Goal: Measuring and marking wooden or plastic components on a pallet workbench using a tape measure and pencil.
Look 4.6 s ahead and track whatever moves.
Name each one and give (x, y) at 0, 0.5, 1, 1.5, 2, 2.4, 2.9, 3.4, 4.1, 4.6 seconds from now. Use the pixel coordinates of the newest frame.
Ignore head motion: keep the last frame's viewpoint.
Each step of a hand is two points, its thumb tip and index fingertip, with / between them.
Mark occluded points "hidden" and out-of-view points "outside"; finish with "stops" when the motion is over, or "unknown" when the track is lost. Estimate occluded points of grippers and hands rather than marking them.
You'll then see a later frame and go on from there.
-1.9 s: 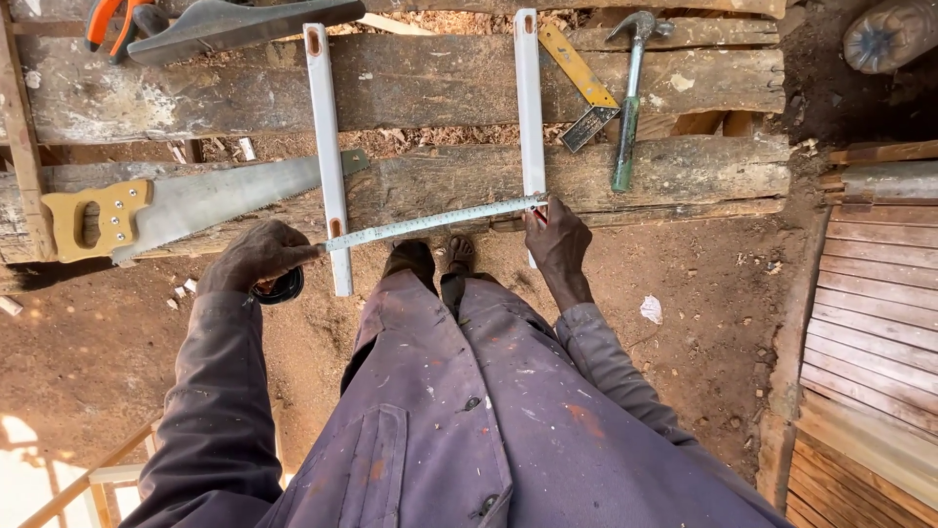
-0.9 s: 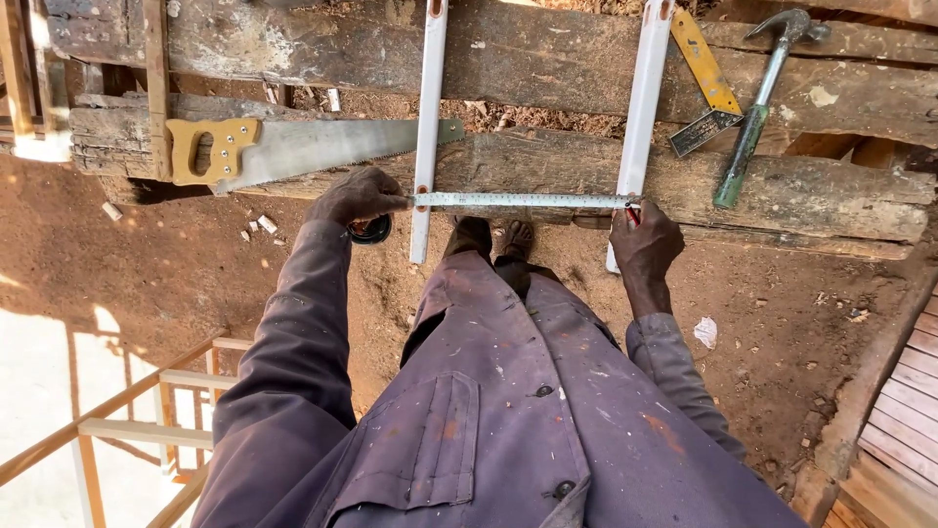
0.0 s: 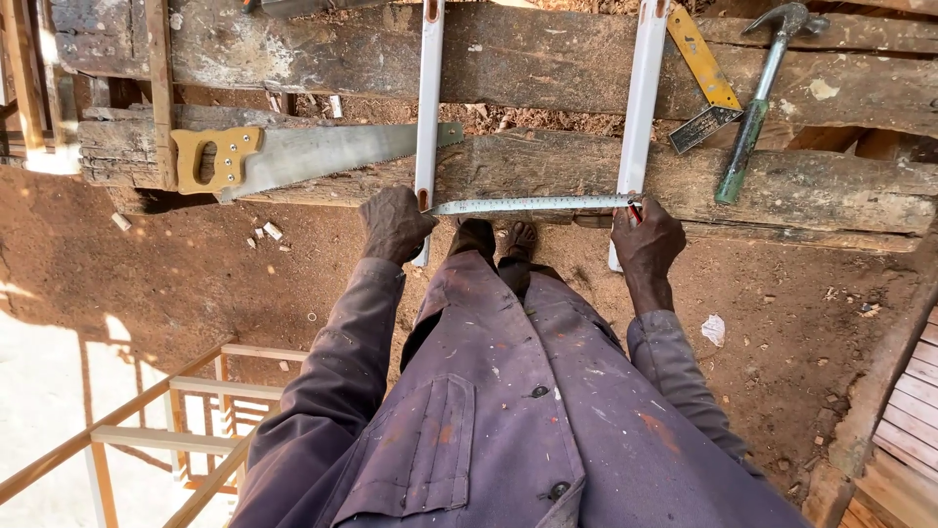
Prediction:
black tape measure: (406, 242) (409, 242) (412, 244) (412, 242) (413, 242) (409, 243) (371, 237) (376, 228) stops
left hand: (433, 217)/(415, 217) (431, 205)/(422, 214) (434, 206)/(427, 215) (435, 208)/(429, 215) (433, 214)/(428, 216) (448, 225)/(424, 218) (419, 231)/(404, 218) (415, 210)/(412, 204) stops

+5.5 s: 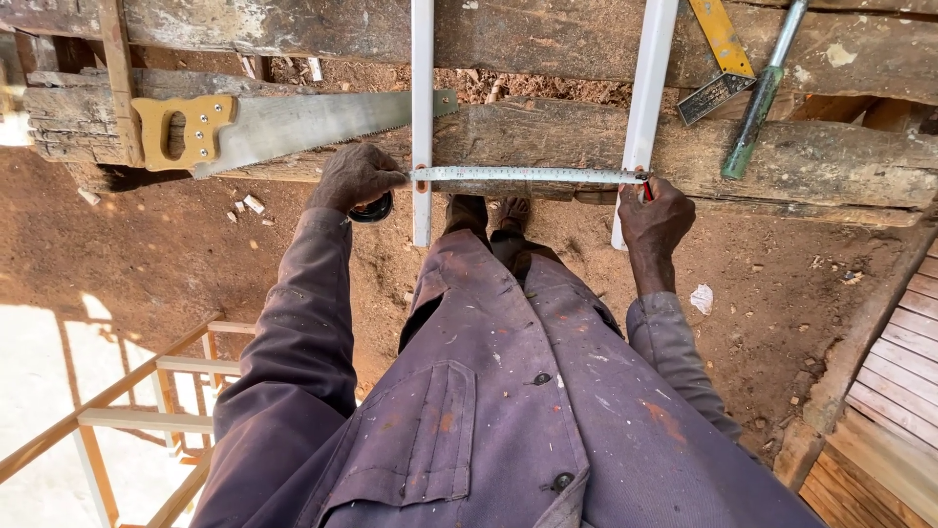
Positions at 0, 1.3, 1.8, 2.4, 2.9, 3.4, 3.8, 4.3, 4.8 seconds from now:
right hand: (630, 186)/(638, 195) (629, 185)/(640, 193) (625, 186)/(668, 178) stops

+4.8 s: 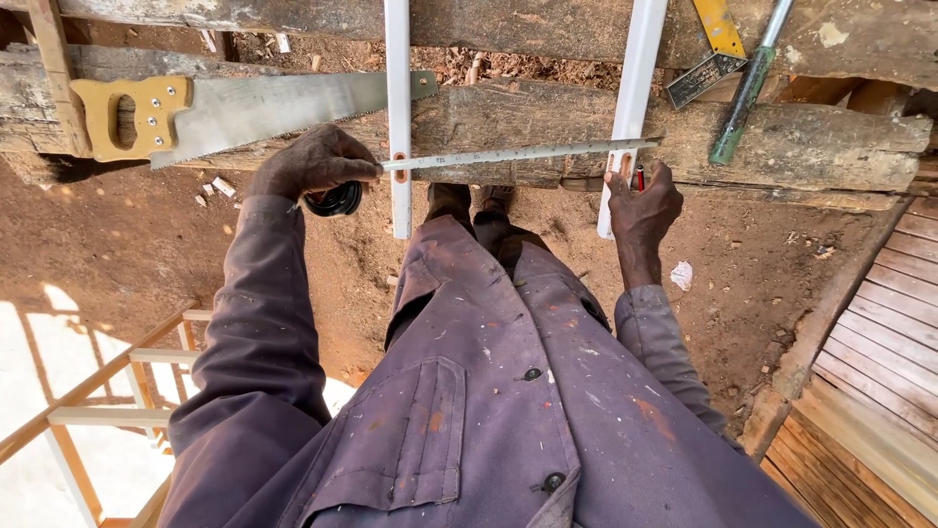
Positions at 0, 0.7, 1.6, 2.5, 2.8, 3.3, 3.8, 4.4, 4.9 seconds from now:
black tape measure: (333, 195) (307, 199) (316, 192) (317, 184) (317, 183) (318, 185) (318, 183) (324, 212) (341, 163)
red pencil: (639, 179) (640, 179) (642, 180) (643, 178) (643, 179) (645, 179) (644, 180) (675, 170) (565, 55)
left hand: (382, 178)/(380, 179) (354, 180)/(353, 184) (361, 173)/(359, 171) (362, 167)/(361, 163) (357, 170)/(360, 165) (356, 169)/(361, 164) (366, 174)/(357, 133) (340, 173)/(349, 194) (333, 114)/(351, 127)
right hand: (610, 175)/(652, 164) (612, 176)/(653, 163) (610, 176)/(653, 163) (611, 177)/(653, 162) (608, 172)/(656, 159) (609, 174)/(655, 159) (611, 177)/(651, 166) (643, 146)/(676, 153) (581, 13)/(542, 26)

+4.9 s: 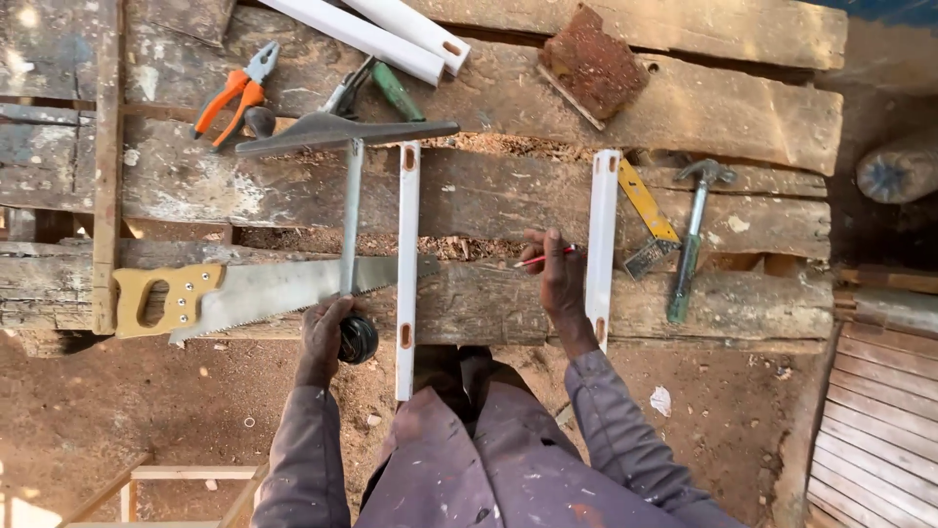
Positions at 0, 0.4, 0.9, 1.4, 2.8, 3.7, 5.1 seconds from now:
black tape measure: (355, 339) (352, 317) (352, 311) (353, 307) (354, 308) (355, 308) (386, 364)
red pencil: (545, 257) (539, 147) (524, 113) (518, 116) (522, 116) (528, 114) (580, 352)
left hand: (351, 299)/(365, 306) (355, 269)/(369, 288) (355, 264)/(366, 283) (359, 260)/(367, 282) (355, 257)/(366, 280) (356, 259)/(367, 283) (387, 322)/(390, 332)
right hand: (555, 232)/(525, 234) (526, 136)/(516, 140) (510, 103)/(507, 100) (501, 111)/(499, 101) (506, 107)/(504, 100) (513, 104)/(509, 98) (557, 334)/(539, 336)

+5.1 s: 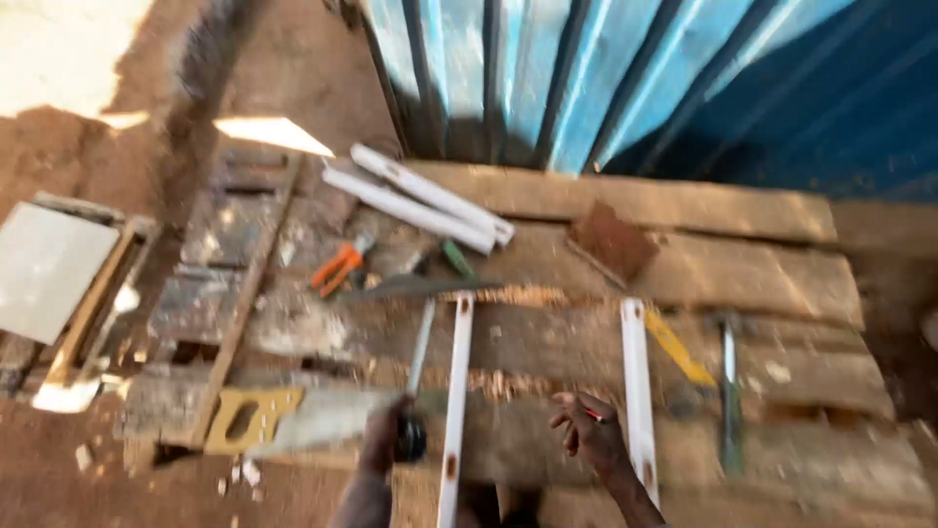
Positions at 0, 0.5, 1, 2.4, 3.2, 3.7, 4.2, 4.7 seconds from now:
white slotted wooden bar: (456, 411) (456, 411) (456, 411) (456, 411) (394, 340) (459, 311) (500, 313) (502, 314)
white slotted wooden bar: (640, 408) (640, 408) (602, 357) (598, 344) (600, 350) (605, 350) (570, 342) (550, 333)
black tape measure: (409, 437) (373, 390) (382, 403) (406, 440) (429, 442) (469, 421) (540, 417) (519, 424)
red pencil: (592, 415) (645, 453) (606, 461) (625, 386) (629, 365) (619, 375) (578, 371) hidden
left hand: (410, 395)/(413, 405) (378, 352)/(388, 367) (385, 365)/(394, 376) (410, 401)/(407, 410) (442, 405)/(421, 411) (497, 390)/(471, 401) (572, 383)/(547, 391) (539, 394)/(541, 378)
right hand: (568, 397)/(552, 402) (628, 437)/(620, 433) (591, 454)/(585, 445) (608, 381)/(622, 369) (594, 379)/(608, 372) (598, 379)/(613, 371) (565, 367)/(581, 361) (523, 367)/(556, 355)

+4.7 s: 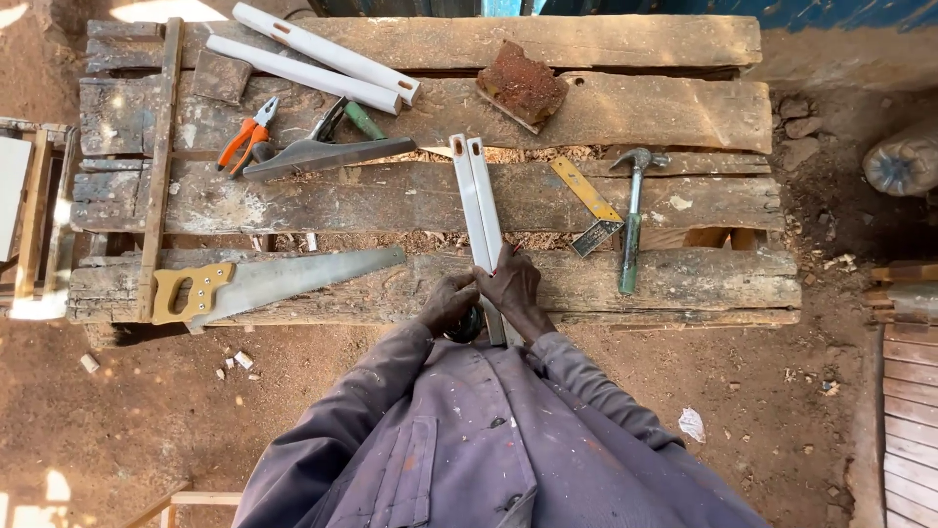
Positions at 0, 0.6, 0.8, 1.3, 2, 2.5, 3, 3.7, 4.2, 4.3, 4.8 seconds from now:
white slotted wooden bar: (476, 239) (513, 236) (540, 232) (500, 243) (499, 243) (501, 244) (472, 236) (423, 247) stops
white slotted wooden bar: (494, 239) (527, 234) (558, 231) (518, 240) (516, 245) (520, 246) (517, 245) (517, 248) (508, 250) (507, 250) (540, 244)
black tape measure: (465, 323) (439, 319) (438, 314) (438, 314) (487, 295) (508, 292) (477, 281) (425, 296) stops
red pencil: hidden hidden hidden hidden hidden (546, 279) (553, 271) (551, 268) (548, 266) (550, 266) (571, 268)
left hand: (482, 294)/(488, 283) (462, 291)/(463, 296) (455, 290)/(463, 292) (450, 284)/(460, 290) (498, 268)/(492, 281) (524, 264)/(518, 274) (482, 249)/(476, 265) (431, 272)/(420, 270) stops
right hand: (468, 271)/(501, 260) (516, 267)/(538, 242) (540, 263)/(564, 240) (505, 273)/(525, 249) (520, 283)/(536, 269) (527, 283)/(532, 268) (524, 285)/(533, 272) (524, 288)/(533, 276) (506, 292)/(527, 281) (506, 292)/(531, 274) (528, 283)/(551, 279)

